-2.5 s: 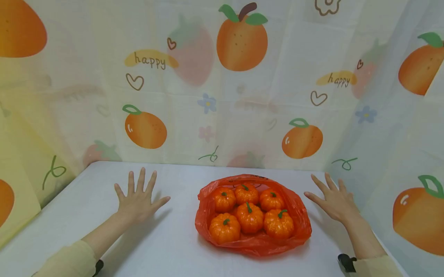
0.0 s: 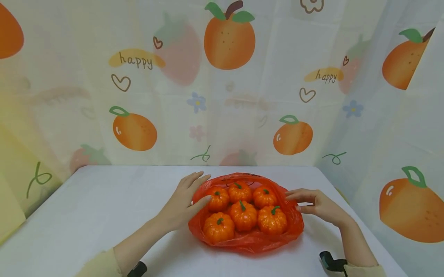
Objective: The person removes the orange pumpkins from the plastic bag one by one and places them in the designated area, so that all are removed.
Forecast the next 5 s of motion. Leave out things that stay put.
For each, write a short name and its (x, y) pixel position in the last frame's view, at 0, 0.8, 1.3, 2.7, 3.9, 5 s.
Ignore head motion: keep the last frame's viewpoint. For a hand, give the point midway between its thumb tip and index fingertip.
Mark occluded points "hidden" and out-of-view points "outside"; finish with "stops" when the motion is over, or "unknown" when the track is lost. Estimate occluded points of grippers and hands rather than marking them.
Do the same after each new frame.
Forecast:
small orange pumpkin: (219, 228) (219, 228) (219, 228) (221, 227) (216, 206) (173, 176)
left hand: (207, 186) (223, 207) (222, 213) (219, 226) (216, 203) (171, 172)

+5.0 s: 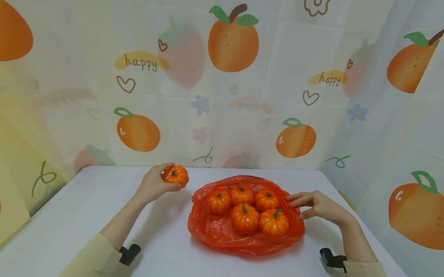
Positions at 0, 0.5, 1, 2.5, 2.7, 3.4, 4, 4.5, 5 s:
small orange pumpkin: (176, 177) (170, 177) (169, 179) (167, 184) stops
left hand: (174, 173) (168, 173) (167, 174) (165, 179) (166, 179) (166, 179) (165, 178) (163, 175) (170, 168)

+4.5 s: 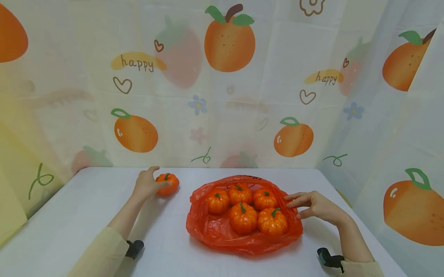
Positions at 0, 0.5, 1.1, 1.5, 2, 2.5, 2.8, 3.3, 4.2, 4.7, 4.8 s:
left hand: (161, 175) (168, 168) (195, 166) (213, 175) (228, 186) (238, 195) (239, 199) (241, 204) (241, 209) stops

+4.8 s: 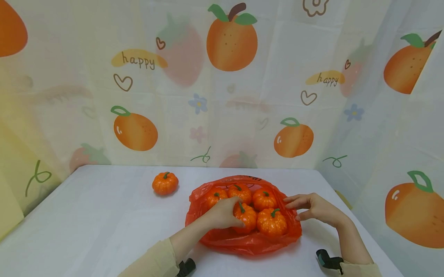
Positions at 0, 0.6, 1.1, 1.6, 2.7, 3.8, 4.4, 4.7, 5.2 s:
small orange pumpkin: (243, 219) (244, 215) (240, 202) (228, 189) (182, 167) (144, 164) (137, 172) (135, 175) (135, 181)
left hand: (240, 212) (240, 209) (236, 198) (226, 185) (179, 162) (138, 159) (130, 168) (129, 171) (129, 176)

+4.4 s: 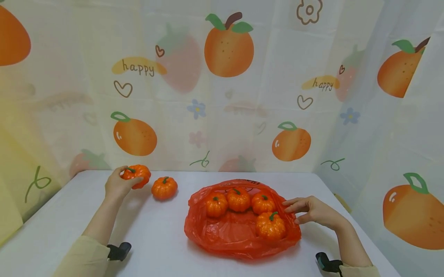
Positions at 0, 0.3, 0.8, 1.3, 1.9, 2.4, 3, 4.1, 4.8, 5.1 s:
small orange pumpkin: (137, 176) (135, 180) (135, 185) stops
left hand: (129, 172) (128, 176) (128, 180) (127, 182) (127, 181) (119, 176) (127, 166) (197, 167) (249, 197) (261, 204)

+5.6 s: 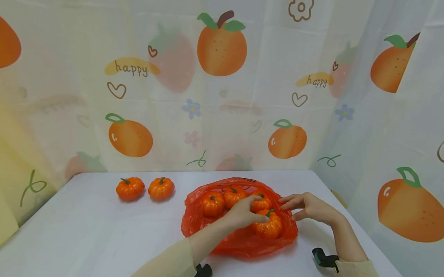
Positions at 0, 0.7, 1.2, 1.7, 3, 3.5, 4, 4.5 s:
small orange pumpkin: (267, 224) (267, 224) (268, 224) (268, 224) (264, 218) (246, 198) (222, 177) (189, 165)
left hand: (261, 208) (262, 216) (261, 220) (261, 221) (256, 213) (237, 194) (213, 175) (179, 164)

